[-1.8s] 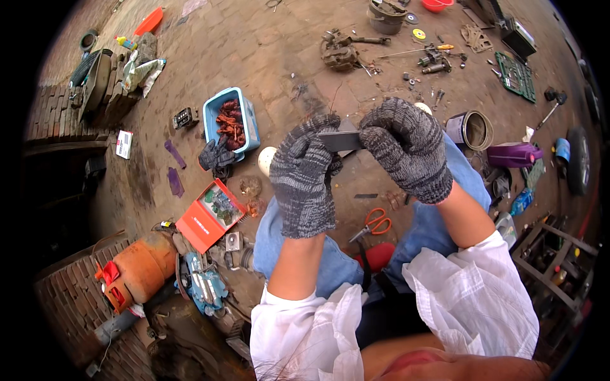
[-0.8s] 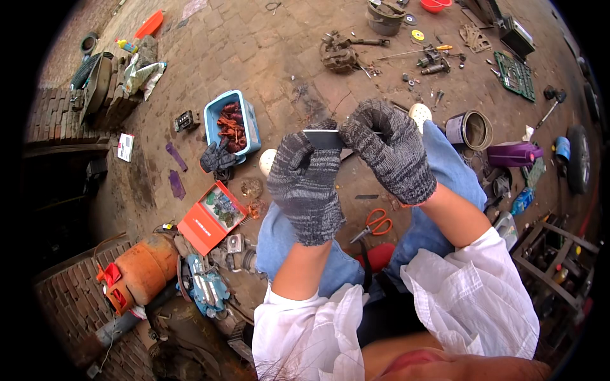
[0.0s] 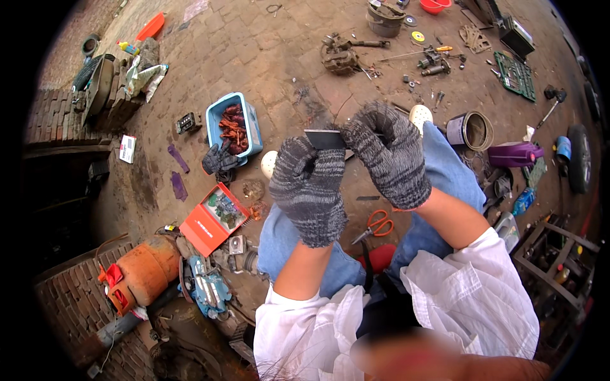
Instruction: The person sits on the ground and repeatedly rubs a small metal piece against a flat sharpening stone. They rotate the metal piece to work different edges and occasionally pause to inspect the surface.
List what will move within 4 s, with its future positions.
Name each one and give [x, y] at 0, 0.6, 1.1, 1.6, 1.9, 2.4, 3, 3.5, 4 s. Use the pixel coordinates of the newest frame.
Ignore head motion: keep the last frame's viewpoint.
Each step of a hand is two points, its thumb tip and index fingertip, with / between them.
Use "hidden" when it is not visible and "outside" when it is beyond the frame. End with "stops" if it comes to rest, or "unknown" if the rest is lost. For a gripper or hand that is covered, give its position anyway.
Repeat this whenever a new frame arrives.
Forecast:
flat dark metal blade: [328, 139] [356, 114] [329, 143] [327, 145] [329, 139] [335, 129] [330, 141] [342, 121] [397, 71]
thin copper wire: [340, 109] [330, 114] [337, 109] [335, 110] [336, 112] [337, 110] [334, 120] [332, 128] [338, 114]
left hand: [335, 153]/[315, 146] [330, 151]/[318, 133] [338, 151]/[329, 138] [331, 154]/[313, 149] [335, 153]/[316, 151] [337, 154]/[318, 150] [341, 155]/[318, 152] [340, 153]/[324, 142] [332, 148]/[329, 131]
right hand: [349, 134]/[351, 131] [372, 109]/[369, 100] [348, 132]/[353, 131] [348, 134]/[353, 129] [351, 132]/[355, 130] [353, 126]/[355, 124] [349, 132]/[351, 127] [361, 116]/[360, 112] [370, 98]/[356, 98]

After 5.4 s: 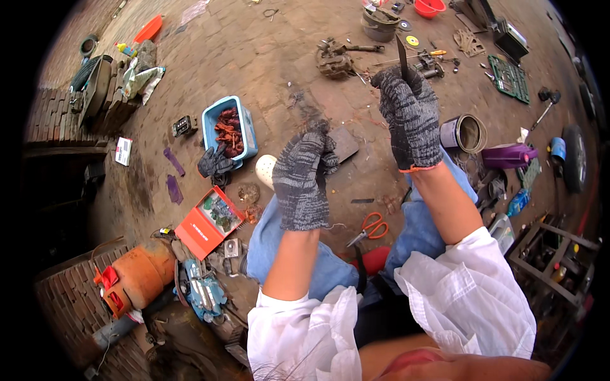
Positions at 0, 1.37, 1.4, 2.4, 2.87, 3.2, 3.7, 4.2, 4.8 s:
flat dark metal blade: [402, 59] [375, 122] [373, 127] [361, 142] [352, 142] [351, 139] [356, 134] [361, 121] [339, 81]
left hand: [313, 140]/[316, 129] [349, 160]/[348, 162] [349, 160]/[348, 163] [356, 165]/[360, 161] [362, 169]/[367, 168] [357, 172]/[358, 174] [308, 115]/[302, 113] [295, 95]/[293, 97] [270, 68]/[269, 68]
right hand: [386, 77]/[379, 76] [371, 135]/[367, 131] [371, 138]/[368, 134] [353, 150]/[349, 151] [345, 152]/[343, 153] [346, 149]/[344, 149] [349, 140]/[347, 141] [355, 131]/[350, 133] [335, 93]/[332, 90]

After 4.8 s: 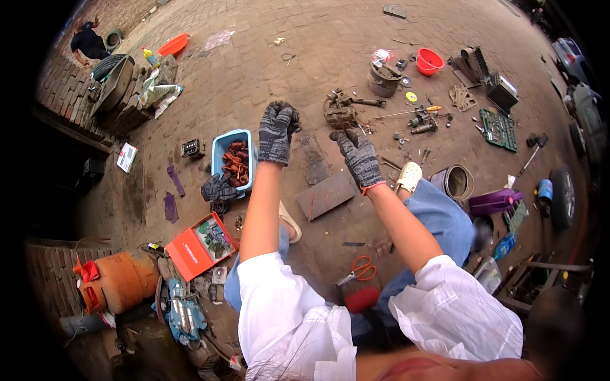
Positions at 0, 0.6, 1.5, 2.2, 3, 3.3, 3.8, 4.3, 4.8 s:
flat dark metal blade: [347, 130] [361, 123] [349, 127] [383, 123] [370, 156] [376, 150] [374, 163] [395, 125] [381, 135]
left hand: [292, 110]/[291, 110] [346, 150]/[347, 145] [329, 156]/[329, 157] [343, 174]/[345, 167] [339, 171]/[344, 172] [340, 172]/[342, 173] [346, 174]/[350, 173] [343, 178]/[344, 171] [340, 178]/[337, 163]
right hand: [343, 140]/[340, 137] [354, 140]/[352, 137] [347, 146]/[349, 141] [376, 134]/[367, 144] [363, 163]/[359, 145] [366, 162]/[364, 146] [368, 170]/[368, 153] [379, 148]/[372, 142] [363, 152]/[359, 146]

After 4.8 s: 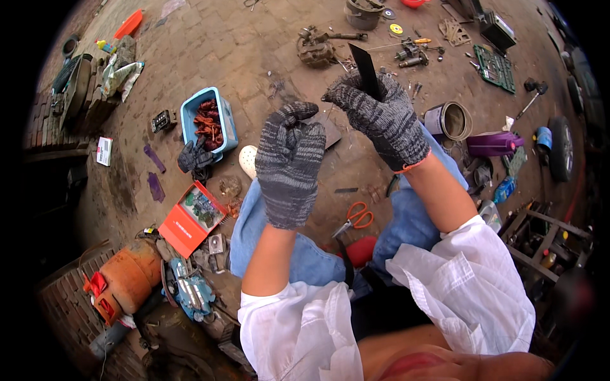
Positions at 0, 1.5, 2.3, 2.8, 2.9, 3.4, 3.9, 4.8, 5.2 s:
flat dark metal blade: [365, 70] [367, 53] [339, 89] [366, 52] [369, 56] [355, 60] [354, 66] [313, 62] [365, 50]
thin copper wire: [326, 111] [334, 93] hidden hidden hidden hidden hidden hidden [298, 96]
left hand: [314, 131]/[308, 113] [328, 121]/[326, 110] [326, 110]/[332, 111] [344, 109]/[337, 95] [350, 107]/[339, 92] [342, 109]/[340, 100] [337, 115]/[340, 107] [312, 106]/[312, 97] [303, 128]/[306, 116]
right hand: [342, 95]/[336, 87] [341, 78]/[336, 75] [329, 94]/[330, 89] [348, 68]/[345, 70] [349, 71]/[347, 72] [341, 84]/[343, 75] [337, 84]/[339, 79] [312, 78]/[316, 73] [354, 73]/[344, 71]

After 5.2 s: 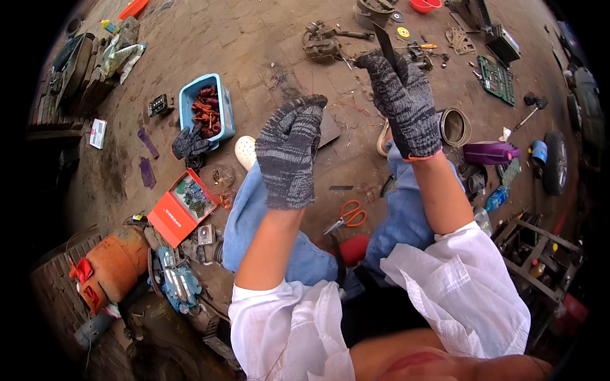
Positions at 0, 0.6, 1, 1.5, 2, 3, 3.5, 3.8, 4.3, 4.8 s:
flat dark metal blade: [385, 46] [317, 114] [313, 108] [310, 104] [330, 89] [310, 104] [309, 103] [330, 64] [351, 61] [350, 61]
thin copper wire: [313, 84] hidden hidden hidden [317, 93] hidden hidden [334, 90] [335, 96] [324, 89]
left hand: [315, 117]/[319, 105] [300, 129]/[298, 119] [297, 124]/[290, 113] [304, 127]/[294, 114] [311, 118]/[306, 107] [321, 130]/[320, 119] [308, 132]/[313, 115] [321, 123]/[320, 104] [324, 114]/[320, 102] [318, 109]/[308, 100]
right hand: [372, 66]/[361, 64] [327, 123]/[330, 109] [316, 122]/[331, 108] [317, 117]/[327, 106] [340, 100]/[347, 90] [320, 111]/[329, 104] [319, 115]/[328, 106] [337, 85]/[341, 85] [342, 84]/[338, 74] [345, 86]/[341, 71]

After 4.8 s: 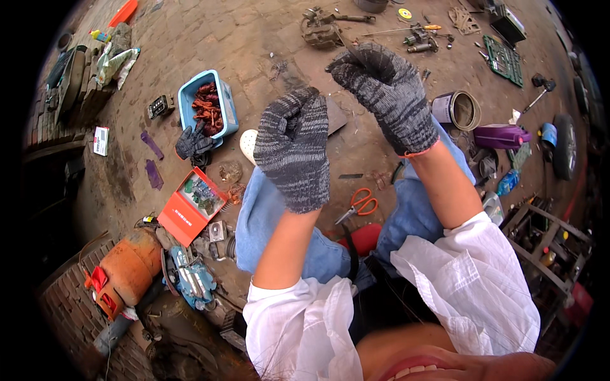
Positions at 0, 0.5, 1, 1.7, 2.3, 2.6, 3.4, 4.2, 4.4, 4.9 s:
flat dark metal blade: [351, 50] [356, 63] [363, 52] [357, 44] [340, 59] [367, 47] hidden [305, 101] [327, 58] [304, 102]
thin copper wire: [324, 84] [331, 87] [352, 86] [343, 75] [319, 83] [329, 69] [331, 90] [317, 86] [315, 86] [311, 89]
left hand: [318, 106]/[308, 97] [323, 105]/[312, 101] [332, 113]/[342, 96] [327, 102]/[339, 89] [311, 105]/[304, 97] [321, 101]/[305, 82] [321, 106]/[325, 98] [300, 115]/[284, 105] [304, 116]/[286, 107] [312, 118]/[294, 107]
right hand: [347, 79]/[342, 63] [349, 83]/[347, 64] [361, 77]/[355, 68] [354, 66]/[343, 55] [334, 78]/[327, 70] [355, 61]/[351, 50] [343, 85]/[332, 73] [326, 111]/[328, 100] [341, 90]/[340, 82] [325, 114]/[323, 106]

